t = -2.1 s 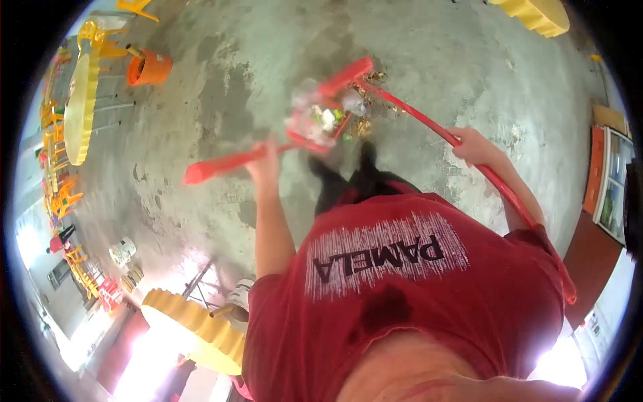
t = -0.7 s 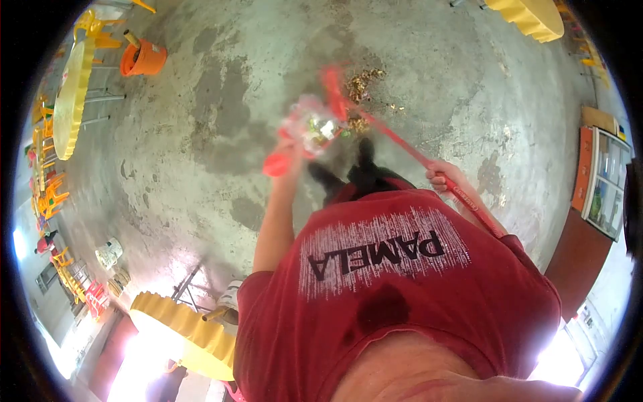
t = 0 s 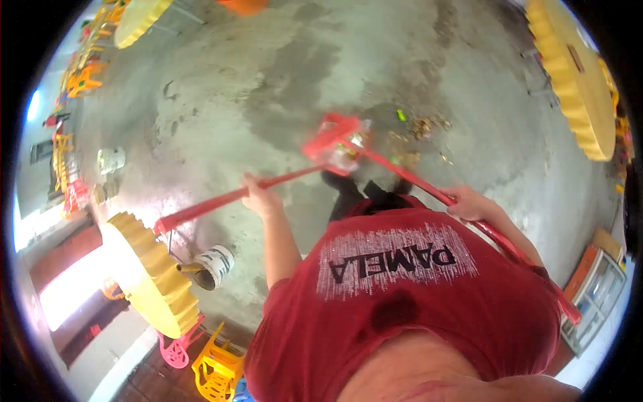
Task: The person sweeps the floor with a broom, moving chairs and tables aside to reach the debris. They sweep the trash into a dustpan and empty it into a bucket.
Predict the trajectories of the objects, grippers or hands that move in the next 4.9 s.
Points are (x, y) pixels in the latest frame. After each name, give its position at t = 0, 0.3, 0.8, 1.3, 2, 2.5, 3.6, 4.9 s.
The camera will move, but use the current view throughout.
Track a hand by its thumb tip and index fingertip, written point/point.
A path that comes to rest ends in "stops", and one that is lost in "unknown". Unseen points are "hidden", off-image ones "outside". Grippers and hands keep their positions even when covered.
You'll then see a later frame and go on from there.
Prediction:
red long-handled broom: (414, 180) (297, 145) (167, 114) (120, 123) (85, 147) (76, 176) (73, 193) (72, 191)
red long-handled dustpan: (323, 166) (235, 169) (148, 159) (110, 168) (88, 173) (75, 201) (66, 211) (68, 209)
bunch of plastic, paper and food scraps: (348, 149) (264, 144) (161, 137) (119, 152) (95, 164) (80, 192) (68, 207) (75, 205)
left hand: (246, 175)/(255, 181) (184, 205)/(192, 209) (131, 225)/(138, 221) (100, 222)/(105, 216) (80, 220)/(83, 214) (70, 232)/(73, 229) (61, 210)/(63, 211) (69, 189)/(69, 190)
right hand: (453, 209)/(435, 195) (361, 174)/(355, 160) (187, 92)/(184, 99) (125, 109)/(128, 115) (85, 139)/(87, 142) (74, 166)/(77, 168) (73, 187)/(75, 187) (71, 187)/(74, 186)

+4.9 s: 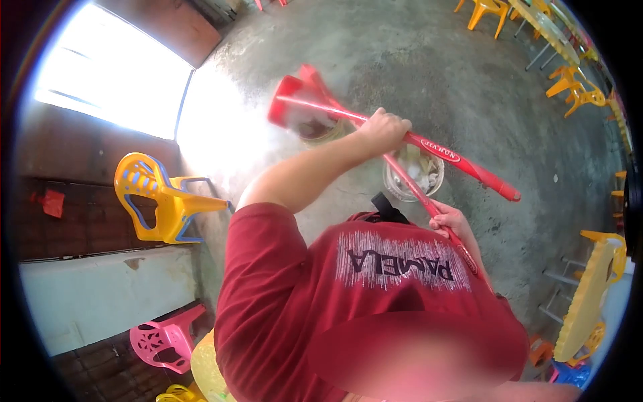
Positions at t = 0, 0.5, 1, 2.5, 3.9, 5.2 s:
red long-handled broom: (397, 168) (393, 159) (389, 148) (382, 144) (369, 177) (339, 176)
red long-handled dustpan: (291, 103) (281, 94) (296, 106) (285, 106) (263, 117) (285, 203)
bunch of plastic, paper and food scraps: (312, 122) (327, 125) (318, 118) stops
left hand: (405, 140)/(399, 133) (384, 77)/(372, 71) (351, 34)/(335, 34) (321, 28)/(310, 32) (280, 34)/(268, 39) (246, 178)/(247, 188)
right hand: (439, 218)/(426, 200) (441, 221)/(430, 200) (444, 217)/(432, 195) (415, 185)/(407, 179) (409, 218)/(399, 206) (383, 203)/(372, 189)

